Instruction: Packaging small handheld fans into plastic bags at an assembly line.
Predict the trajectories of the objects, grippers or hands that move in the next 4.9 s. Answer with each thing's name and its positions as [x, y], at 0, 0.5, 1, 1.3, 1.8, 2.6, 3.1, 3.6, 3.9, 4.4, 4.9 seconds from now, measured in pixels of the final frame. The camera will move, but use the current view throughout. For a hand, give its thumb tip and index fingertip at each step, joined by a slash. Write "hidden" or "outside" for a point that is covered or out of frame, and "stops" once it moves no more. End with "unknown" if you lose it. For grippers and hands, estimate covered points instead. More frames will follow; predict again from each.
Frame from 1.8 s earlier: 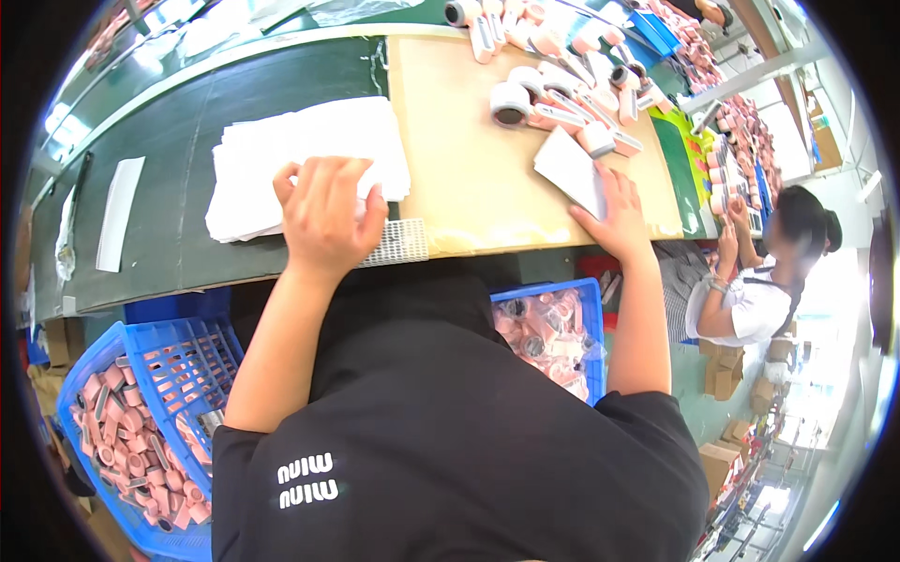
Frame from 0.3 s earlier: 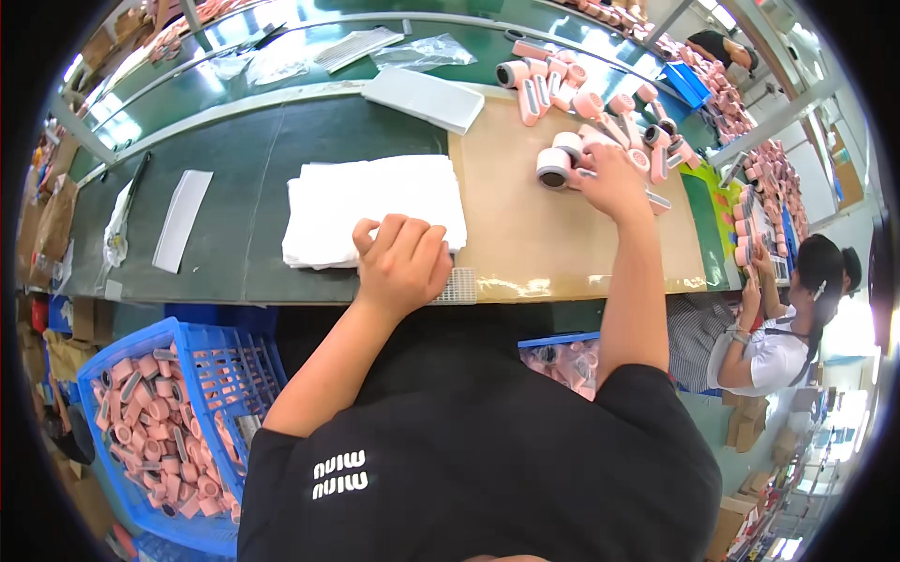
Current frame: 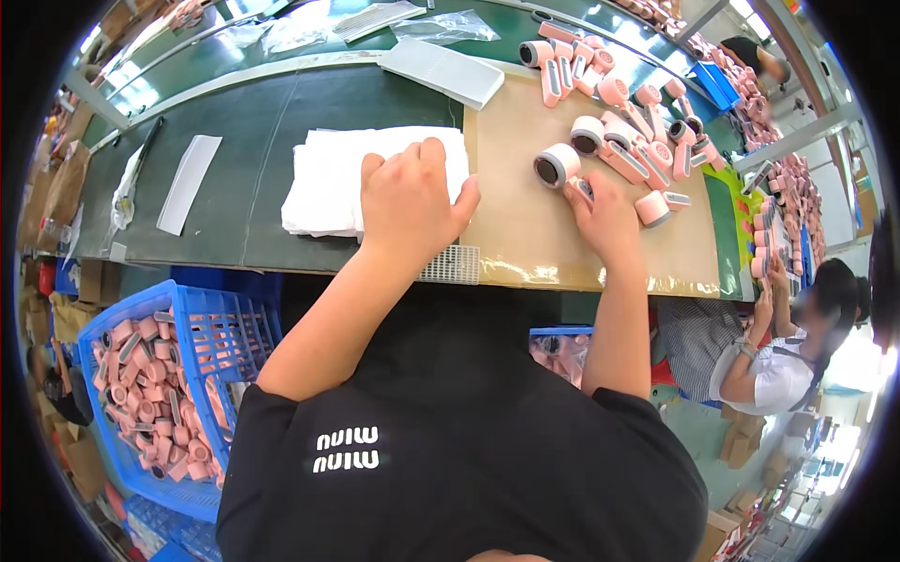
pink handheld fan: [565, 173] [512, 186] [444, 182] [473, 179] [593, 354] hidden hidden hidden hidden hidden hidden
pink handheld fan: [602, 145] [602, 145] [602, 145] [602, 145] [602, 145] [602, 145] [509, 169] [434, 183] [468, 173] [589, 344] [595, 366]
clear plastic bag: hidden [421, 168] [423, 160] [461, 169] [589, 354] hidden hidden hidden hidden hidden hidden
clear plastic bag: hidden hidden hidden hidden hidden [431, 166] [416, 171] [420, 172] [463, 163] [588, 341] [595, 363]
left hand: [460, 181]/[440, 176] [424, 165]/[415, 169] [463, 198]/[464, 192] [494, 248]/[500, 232] [454, 194]/[447, 177] [439, 162]/[437, 166] [425, 163]/[426, 163] [472, 214]/[479, 202] [494, 269]/[506, 251] [448, 198]/[443, 185] [454, 179]/[443, 184]
right hand: [571, 189]/[586, 186] [528, 193]/[520, 176] [468, 183]/[471, 161] [502, 194]/[495, 176] [616, 345]/[621, 350] [618, 156]/[636, 148] [544, 172]/[527, 150] [474, 178]/[478, 151] [506, 180]/[483, 177] [612, 309]/[631, 321] [608, 363]/[610, 369]

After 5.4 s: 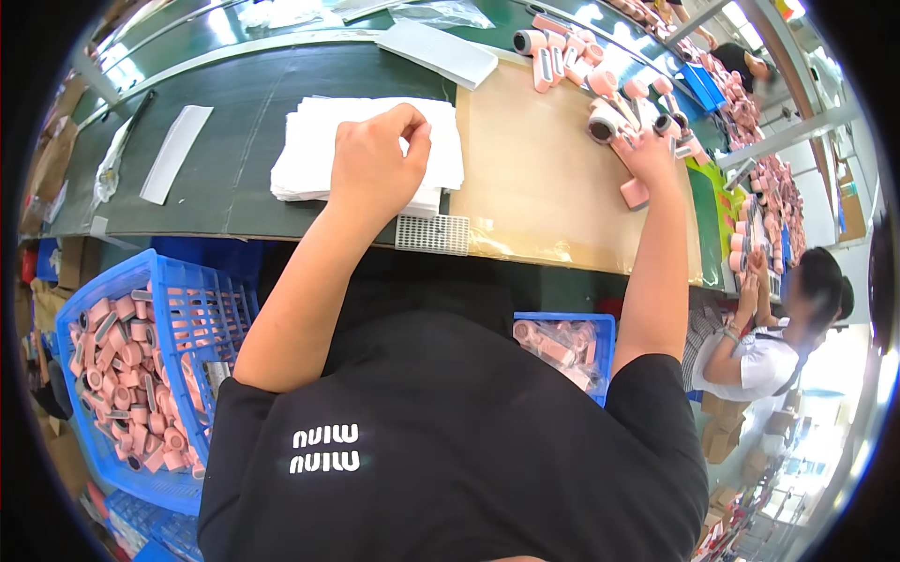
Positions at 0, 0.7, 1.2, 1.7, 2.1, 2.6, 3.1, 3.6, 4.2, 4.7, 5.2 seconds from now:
pink handheld fan: [612, 132] [492, 135] [452, 173] [457, 146] [471, 143] [569, 340] [570, 339] hidden hidden hidden hidden
pink handheld fan: [634, 194] [634, 194] [634, 194] [634, 194] [634, 194] [634, 194] [634, 194] [637, 179] [476, 151] [450, 160] [484, 133]
clear plastic bag: [419, 136] [415, 144] [426, 161] [438, 113] [478, 129] [581, 343] [569, 342] hidden hidden hidden hidden
clear plastic bag: hidden hidden hidden hidden hidden hidden hidden [414, 142] [420, 151] [430, 145] [477, 136]
left hand: [421, 133]/[417, 138] [422, 140]/[419, 145] [416, 133]/[412, 134] [469, 193]/[469, 192] [501, 238]/[504, 229] [447, 191]/[458, 183] [446, 159]/[429, 160] [426, 142]/[424, 147] [420, 149]/[418, 153] [461, 184]/[464, 179] [483, 219]/[489, 210]
right hand: [624, 135]/[641, 131] [526, 138]/[517, 118] [477, 167]/[472, 153] [496, 151]/[475, 140] [513, 156]/[489, 156] [599, 333]/[601, 330] [581, 338]/[581, 337] [643, 204]/[641, 170] [475, 160]/[466, 135] [452, 169]/[450, 125] [494, 144]/[486, 142]

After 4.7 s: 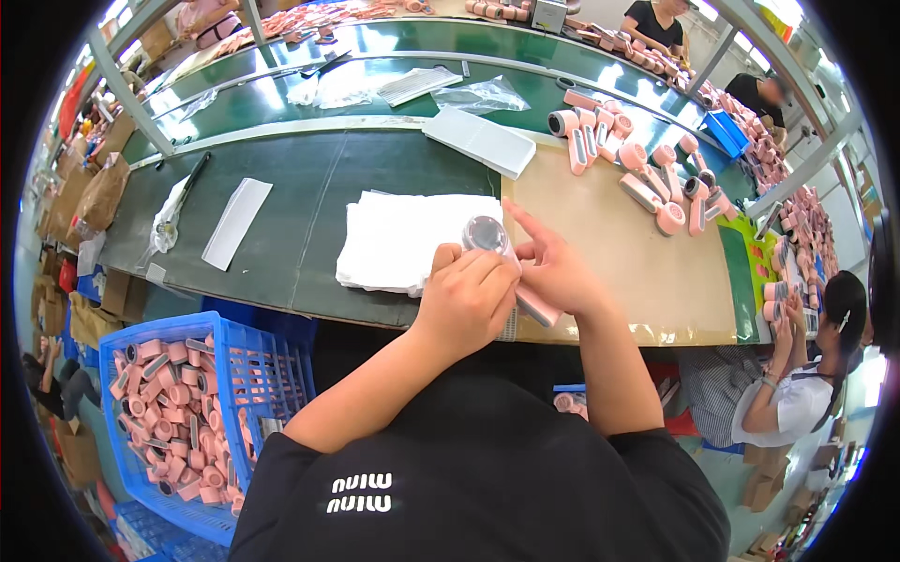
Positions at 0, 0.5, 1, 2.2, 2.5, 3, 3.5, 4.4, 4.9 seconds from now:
pink handheld fan: [502, 260] [532, 243] [627, 393] hidden hidden hidden hidden hidden hidden
pink handheld fan: [577, 148] [577, 148] [577, 148] [582, 149] [582, 145] [587, 254] [563, 260] [504, 263] [514, 266]
clear plastic bag: [484, 242] [526, 233] [621, 387] hidden hidden hidden hidden hidden hidden
left hand: [512, 280]/[514, 276] [531, 312]/[536, 305] [504, 280]/[513, 270] [489, 250]/[486, 253] [491, 242]/[478, 243] [485, 236]/[475, 242] [487, 249]/[475, 249] [463, 234]/[462, 230] [516, 291]/[523, 281]
right hand: [503, 262]/[501, 218] [540, 237]/[533, 235] [639, 380]/[648, 386] [577, 144]/[590, 129] [580, 158]/[596, 151] [597, 259]/[597, 270] [573, 267]/[572, 270] [522, 264]/[521, 251] [528, 263]/[516, 246]

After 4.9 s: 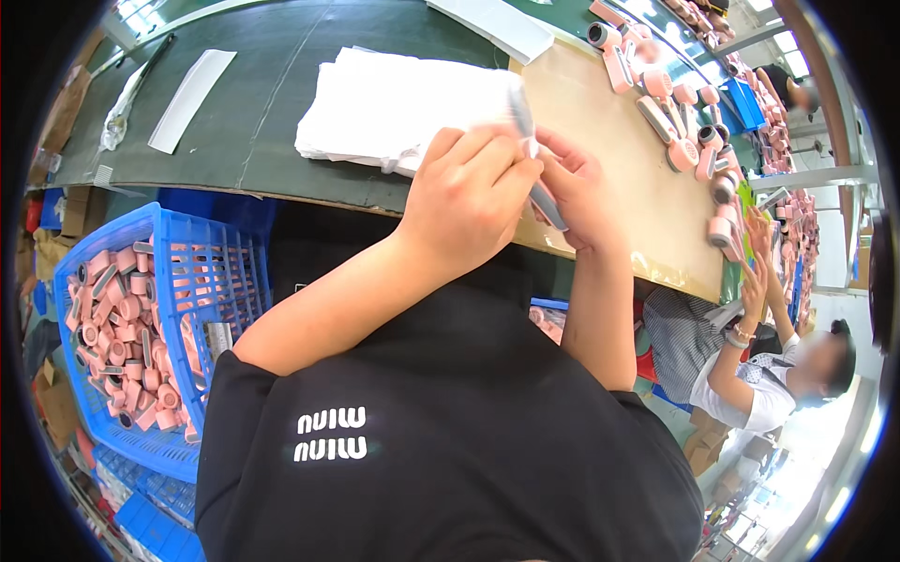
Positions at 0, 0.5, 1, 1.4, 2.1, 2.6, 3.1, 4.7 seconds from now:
pink handheld fan: [527, 148] [547, 156] [609, 178] [588, 345] [593, 294] hidden hidden hidden
clear plastic bag: [495, 110] [523, 97] [594, 152] [590, 348] [583, 293] hidden hidden hidden
blue crate of bagged fans: [550, 319] [550, 319] [550, 319] [550, 319] [550, 319] [601, 352] [621, 355] [551, 379]
left hand: [520, 180]/[533, 169] [515, 193]/[527, 181] [567, 261]/[577, 254] [523, 237]/[530, 227] [508, 134]/[503, 118] [528, 201]/[549, 196] [538, 250]/[562, 235] [530, 325]/[524, 314]
right hand: [534, 153]/[520, 132] [580, 162]/[542, 154] [618, 184]/[593, 180] [612, 340]/[609, 337] [578, 310]/[593, 297] [549, 297]/[559, 285] [483, 165]/[486, 155] [556, 450]/[554, 449]

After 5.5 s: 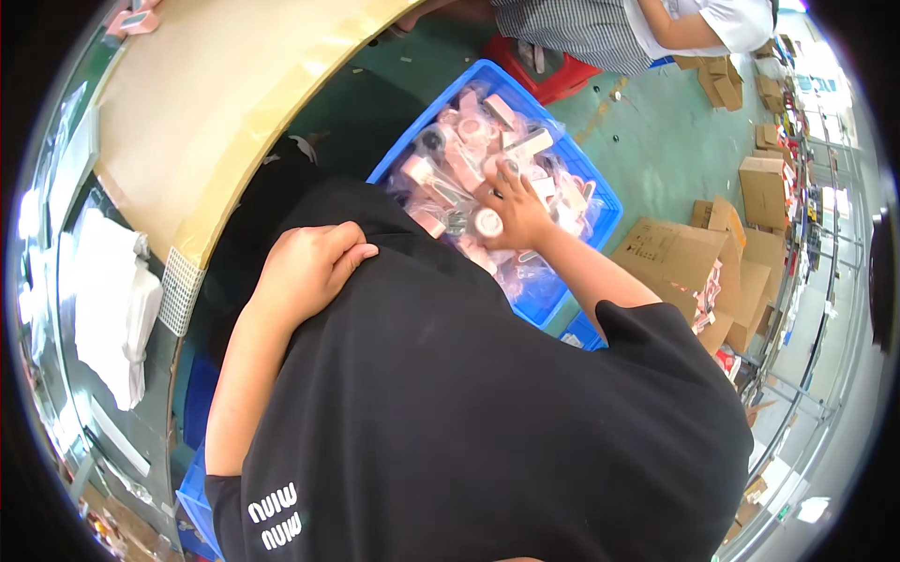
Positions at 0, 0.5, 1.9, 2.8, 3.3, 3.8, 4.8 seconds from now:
large crumpled plastic bag: hidden hidden hidden hidden [525, 169] [579, 164] [197, 89]
left hand: [373, 250]/[348, 252] [380, 253]/[359, 252] [329, 215]/[317, 214] [320, 249]/[311, 253] [314, 265]/[304, 267] [362, 222]/[361, 214] [184, 88]/[128, 64]
right hand: [484, 239]/[479, 196] [539, 299]/[535, 275] [488, 267]/[489, 232] [505, 247]/[492, 238] [545, 214]/[548, 191] [583, 146]/[576, 131] [509, 218]/[515, 188]

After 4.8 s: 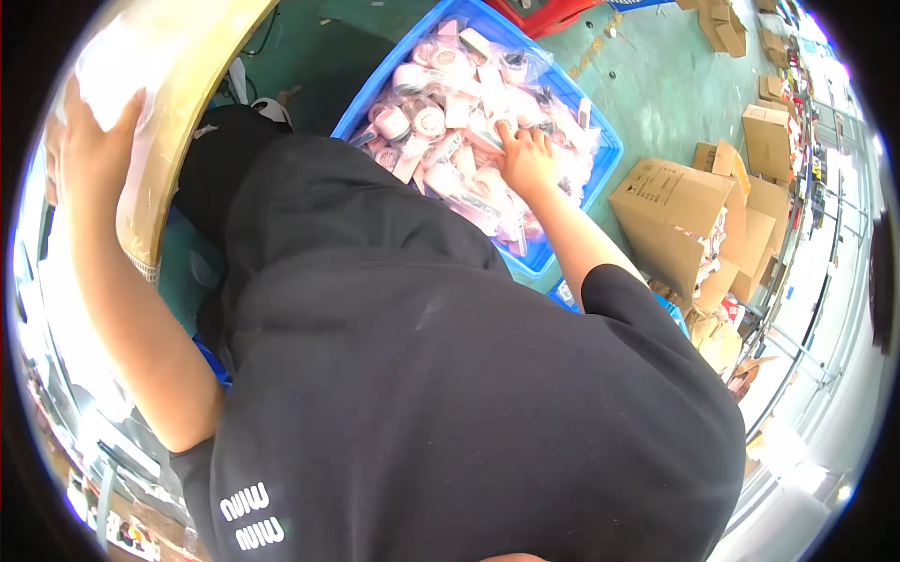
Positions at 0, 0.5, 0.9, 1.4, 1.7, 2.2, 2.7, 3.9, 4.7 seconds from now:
large crumpled plastic bag: [112, 91] [82, 262] stops
white and pink rectangular device: hidden [544, 114] [455, 201] [538, 134] [526, 169] [370, 145] [338, 135] [284, 140] [315, 136]
white and pink rectangular device: hidden hidden hidden hidden hidden [472, 25] [476, 44] [313, 109] [506, 123]
right hand: [498, 158]/[503, 127] [547, 113]/[534, 107] [467, 226]/[457, 206] [537, 156]/[533, 149] [537, 189]/[531, 179] [372, 180]/[367, 142] [483, 61]/[496, 52] [328, 124]/[328, 87] [489, 163]/[498, 125]

